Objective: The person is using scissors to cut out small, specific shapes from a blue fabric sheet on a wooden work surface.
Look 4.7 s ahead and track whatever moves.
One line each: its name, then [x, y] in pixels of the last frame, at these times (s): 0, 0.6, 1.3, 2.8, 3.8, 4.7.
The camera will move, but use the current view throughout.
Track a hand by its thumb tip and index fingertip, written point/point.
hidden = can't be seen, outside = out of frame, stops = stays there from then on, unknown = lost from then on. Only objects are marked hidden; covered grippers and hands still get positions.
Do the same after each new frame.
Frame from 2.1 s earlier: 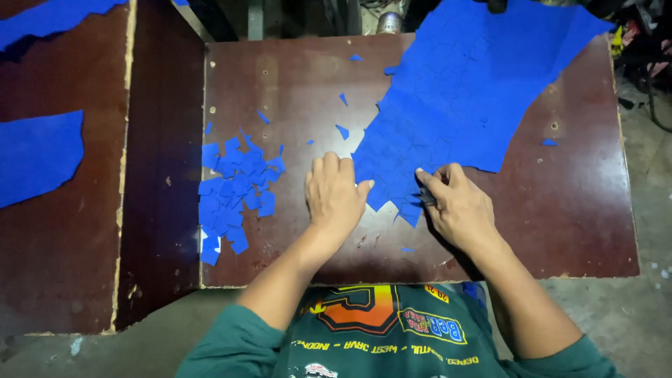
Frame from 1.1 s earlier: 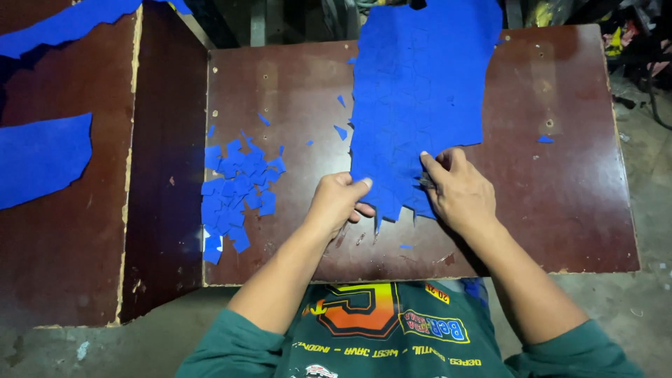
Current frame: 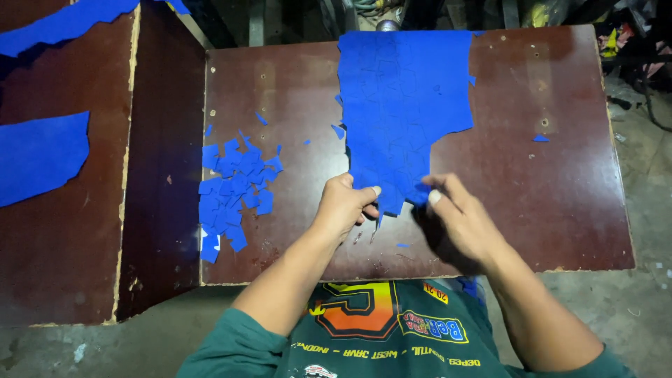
large blue fabric sheet with traced shapes: [405, 92] [407, 91] [397, 93] [389, 95] [399, 93] [395, 87]
small red-handled scissors: [433, 200] [428, 225] [440, 193] [402, 195] [422, 233] [429, 225]
left hand: [377, 192]/[375, 191] [384, 182]/[381, 181] [384, 183]/[382, 185] [375, 191]/[376, 193] [413, 202]/[403, 211] [410, 188]/[406, 195]
right hand: [431, 197]/[424, 179] [429, 215]/[409, 215] [416, 198]/[421, 200] [405, 187]/[398, 185] [420, 213]/[409, 228] [429, 208]/[414, 214]

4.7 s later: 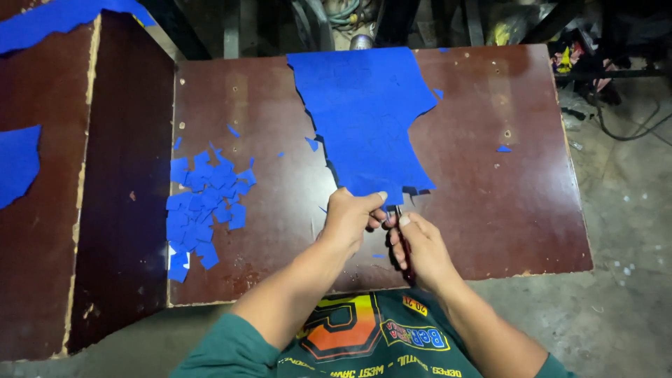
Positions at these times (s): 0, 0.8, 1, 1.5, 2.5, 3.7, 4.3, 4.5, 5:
small red-handled scissors: [402, 235] [404, 209] stops
right hand: [402, 218]/[388, 225] [400, 193]/[388, 203] [398, 195]/[388, 204] [397, 197]/[387, 204] [397, 196]/[387, 206] [396, 194]/[391, 215] stops

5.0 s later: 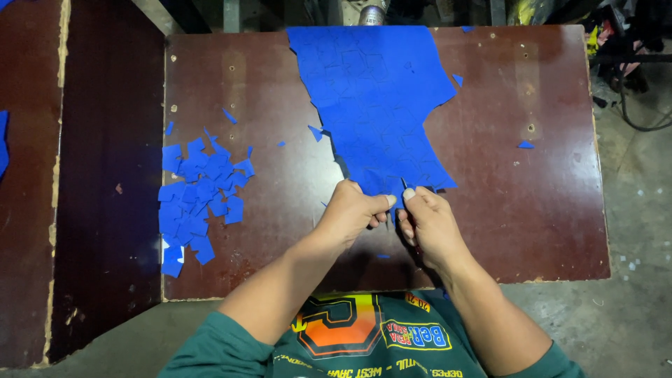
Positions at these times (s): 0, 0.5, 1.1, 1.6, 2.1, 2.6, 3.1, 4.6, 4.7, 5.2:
large blue fabric sheet with traced shapes: [376, 90] [377, 91] [375, 94] [467, 130] [465, 147] [456, 144] [460, 138] stops
small red-handled scissors: [407, 207] [407, 205] [410, 153] [410, 205] [370, 223] [363, 225] [362, 213] [357, 208] stops
left hand: [388, 202]/[384, 211] [388, 205]/[383, 212] [380, 215]/[375, 217] [341, 188]/[347, 190] [334, 199]/[339, 196] [335, 191]/[335, 191] [340, 190]/[339, 193] [343, 190]/[340, 197] [344, 192]/[340, 199] [342, 196]/[339, 203]
right hand: [406, 190]/[401, 214] [405, 189]/[400, 211] [414, 145]/[405, 137] [409, 208]/[405, 200] [366, 213]/[352, 223] [358, 207]/[344, 217] [358, 199]/[347, 209] [352, 197]/[344, 212] [353, 198]/[347, 218] [353, 195]/[350, 216]

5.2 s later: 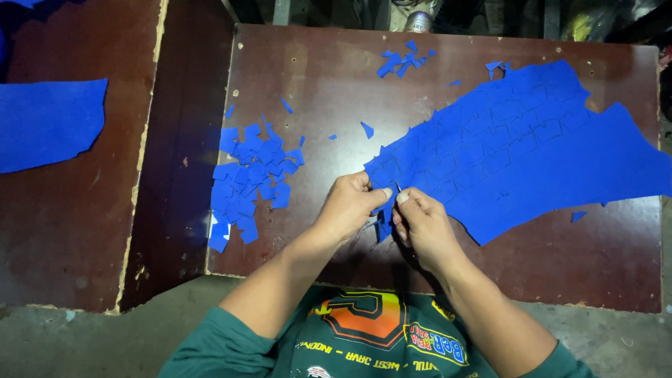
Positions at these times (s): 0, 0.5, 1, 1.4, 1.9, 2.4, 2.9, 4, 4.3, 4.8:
large blue fabric sheet with traced shapes: [520, 149] [521, 149] [514, 233] [491, 234] [469, 227] [465, 226] [464, 226] [461, 223] stops
small red-handled scissors: [402, 206] [448, 171] [440, 206] [432, 177] [415, 166] stops
left hand: [389, 194]/[386, 200] [381, 193]/[381, 193] [388, 151]/[385, 139] [394, 148]/[393, 141] [384, 147]/[387, 143] [385, 143]/[386, 141] [381, 139]/[384, 138] [383, 143]/[380, 142] [381, 147]/[380, 139] [383, 151]/[389, 144]
right hand: [399, 195]/[393, 215] [450, 168]/[448, 162] [438, 213]/[452, 213] [434, 167]/[422, 174] [411, 159]/[405, 174] [411, 157]/[404, 172] [410, 156]/[402, 171] [406, 153]/[404, 169] stops

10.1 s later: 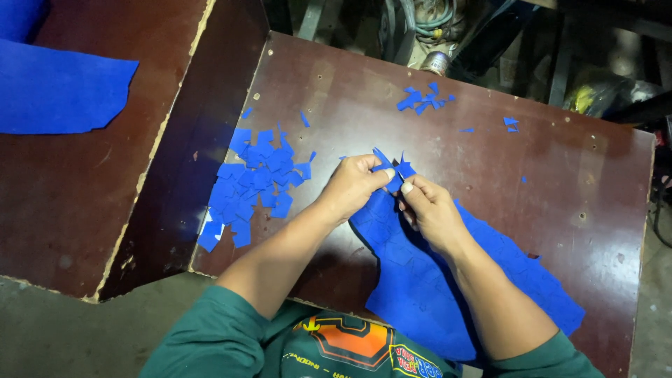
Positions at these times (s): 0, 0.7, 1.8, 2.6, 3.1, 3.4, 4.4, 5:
small red-handled scissors: [404, 186] [402, 184] [421, 197] [425, 199] [427, 203] [416, 195] stops
small pointed blue fabric piece: [397, 171] [395, 169] [403, 161] [403, 160] [402, 154] [405, 156] [413, 158] [414, 160]
left hand: [388, 178]/[388, 184] [389, 181]/[389, 186] [403, 171]/[400, 168] [400, 171]/[403, 165] [399, 165]/[404, 163] stops
right hand: [406, 187]/[400, 201] [402, 180]/[397, 196] [422, 188]/[409, 184] [430, 187]/[413, 183] [432, 191]/[416, 183] [420, 192]/[405, 187] stops

